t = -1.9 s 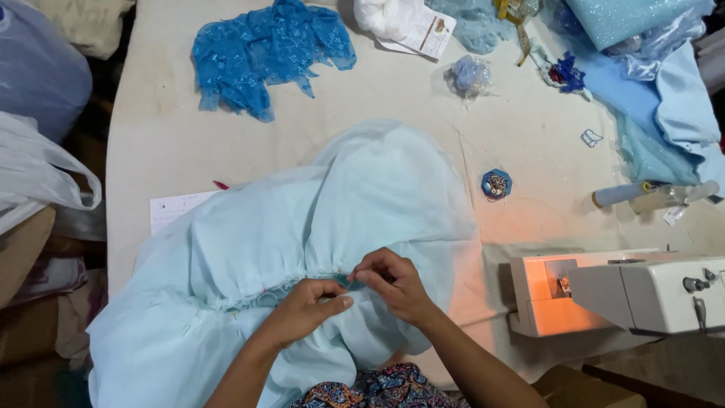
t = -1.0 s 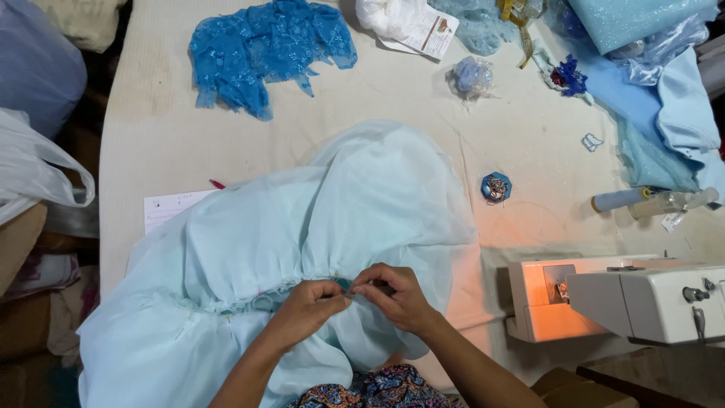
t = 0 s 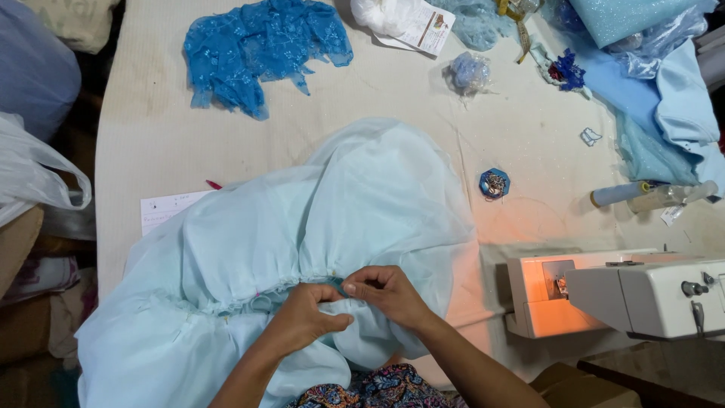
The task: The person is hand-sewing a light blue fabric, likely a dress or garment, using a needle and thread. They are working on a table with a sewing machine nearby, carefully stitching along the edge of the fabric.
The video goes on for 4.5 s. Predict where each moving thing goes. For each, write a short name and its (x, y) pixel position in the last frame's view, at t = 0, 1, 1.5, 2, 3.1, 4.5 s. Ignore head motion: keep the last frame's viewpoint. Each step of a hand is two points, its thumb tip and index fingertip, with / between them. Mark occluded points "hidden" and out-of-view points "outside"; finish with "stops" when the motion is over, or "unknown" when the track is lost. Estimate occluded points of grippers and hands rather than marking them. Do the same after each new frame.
left hand: (352, 317)/(353, 311) (324, 343)/(325, 335) (312, 338)/(314, 321) (324, 334)/(310, 312) (340, 345)/(327, 336) (342, 347)/(336, 351)
right hand: (347, 286)/(342, 288) (367, 331)/(360, 293) (383, 254)/(379, 252) (345, 320)/(357, 282) (353, 334)/(364, 310) (366, 347)/(370, 326)

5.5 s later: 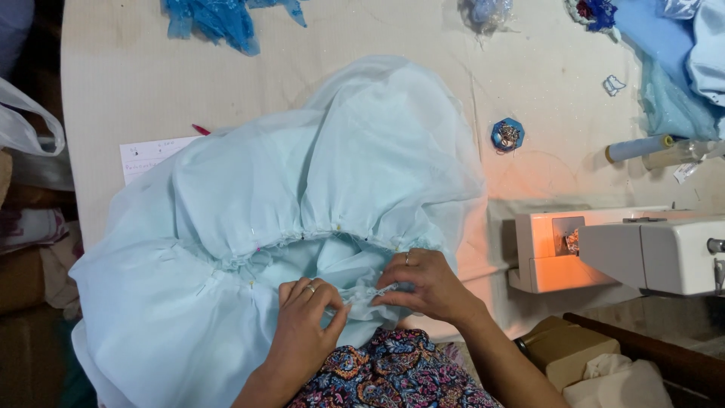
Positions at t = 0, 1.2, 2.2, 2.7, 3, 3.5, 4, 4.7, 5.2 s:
left hand: (347, 306)/(334, 314) (345, 306)/(346, 306) (353, 312)/(350, 321) (352, 313)/(350, 322) (354, 312)/(351, 316) (349, 309)/(354, 310) (354, 310)/(359, 318) (360, 310)/(360, 312) (363, 311)/(361, 316)
right hand: (374, 305)/(378, 288) (377, 302)/(386, 291) (379, 309)/(388, 293) (382, 311)/(391, 296) (386, 316)/(394, 299) (387, 315)/(396, 300) (389, 322)/(388, 289) (382, 307)/(380, 305) (384, 308)/(382, 306)

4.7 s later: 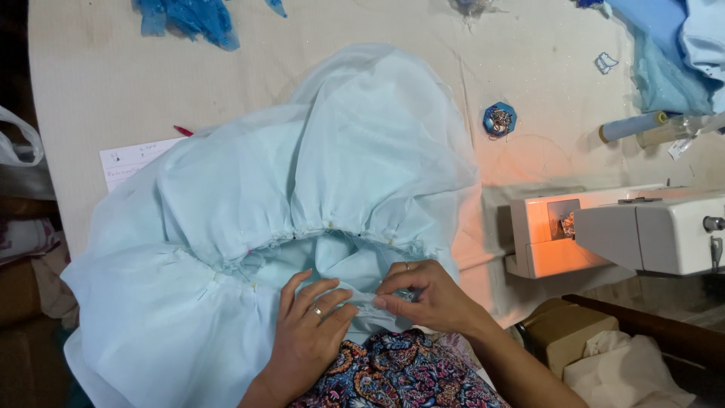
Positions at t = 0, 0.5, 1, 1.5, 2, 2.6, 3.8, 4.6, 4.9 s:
light blue gathered skirt: (273, 214) (274, 213) (275, 212) (277, 212) (276, 212) (277, 212) (275, 217) (263, 227) (263, 227)
left hand: (354, 307)/(353, 310) (356, 308)/(354, 314) (354, 319)/(355, 320) (355, 321)/(355, 326) (358, 321)/(356, 321) (357, 320)/(355, 324) (355, 313)/(348, 307) (348, 294)/(327, 286) (346, 297)/(327, 286)
right hand: (375, 303)/(373, 302) (377, 305)/(375, 303) (391, 309)/(374, 292) (384, 327)/(383, 304) (389, 324)/(386, 310) (395, 330)/(387, 315) (387, 315)/(383, 290) (349, 292)/(343, 285) (350, 287)/(344, 277)

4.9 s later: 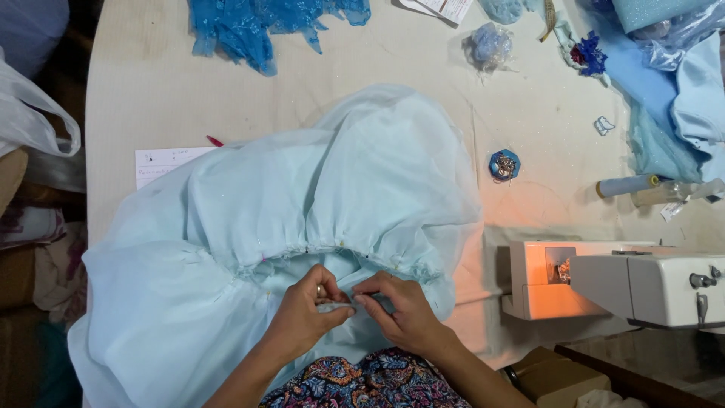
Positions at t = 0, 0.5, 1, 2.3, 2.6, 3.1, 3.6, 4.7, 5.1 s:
light blue gathered skirt: (285, 233) (286, 233) (287, 234) (289, 230) (289, 230) (288, 230) (290, 234) (303, 214) (310, 213)
left hand: (353, 310)/(336, 298) (354, 307)/(332, 294) (350, 315)/(334, 299) (355, 330)/(342, 311) (350, 328)/(339, 311) (351, 329)/(338, 308) (261, 318)/(247, 294) (255, 314)/(249, 260) (322, 290)/(298, 259)
right hand: (360, 299)/(355, 289) (356, 307)/(353, 303) (362, 318)/(353, 308) (355, 301)/(351, 300) (356, 298)/(347, 303) (355, 313)/(354, 306) (388, 351)/(386, 308) (400, 275)/(400, 244) (318, 272)/(317, 266)

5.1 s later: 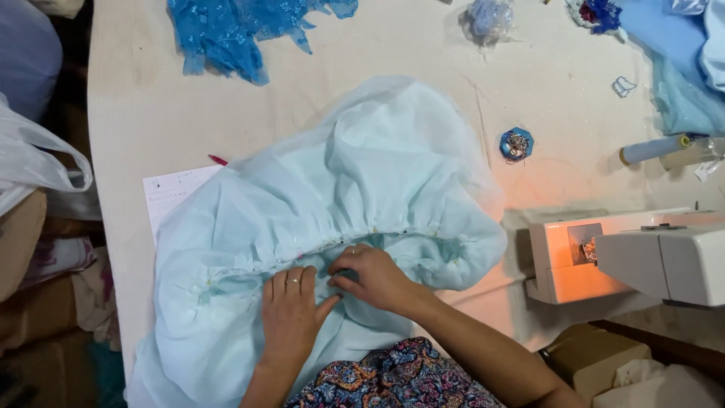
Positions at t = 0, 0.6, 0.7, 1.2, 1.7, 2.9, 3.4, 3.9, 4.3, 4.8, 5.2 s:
light blue gathered skirt: (317, 223) (325, 222) (326, 222) (332, 223) stops
left hand: (338, 297)/(310, 270) (332, 322)/(333, 298) (335, 323)/(338, 307) (344, 335)/(350, 341) (358, 343)/(358, 343) (361, 327)/(350, 331) (354, 329)/(347, 331) (357, 341)/(356, 352) (349, 331)/(348, 344) (350, 329)/(353, 343) (353, 337)/(354, 341)
right hand: (331, 282)/(330, 276) (392, 287)/(374, 277) (360, 319)/(360, 277) (376, 347)/(378, 306) (386, 349)/(391, 326) (385, 329)/(386, 304) (386, 332)/(386, 307) (390, 353)/(388, 308) (386, 345)/(387, 321) (398, 341)/(387, 334) (399, 342)/(388, 338)

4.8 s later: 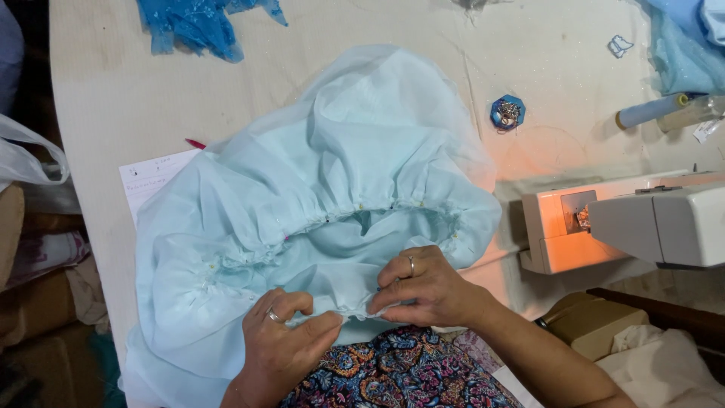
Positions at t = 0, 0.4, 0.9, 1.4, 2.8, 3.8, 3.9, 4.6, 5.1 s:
left hand: (334, 307)/(336, 321) (338, 315)/(338, 319) (338, 318)/(335, 334) (344, 319)/(338, 333) (352, 324)/(351, 329) (342, 321)/(337, 330) (338, 319)/(337, 332) (345, 327)/(353, 330) (339, 325)/(349, 343)
right hand: (380, 317)/(370, 310) (381, 318)/(371, 314) (372, 324)/(370, 302) (370, 331)/(371, 314) (360, 318)/(363, 301) (367, 321)/(365, 312) (369, 326)/(366, 316) (369, 338)/(367, 330) (369, 342)/(365, 328)

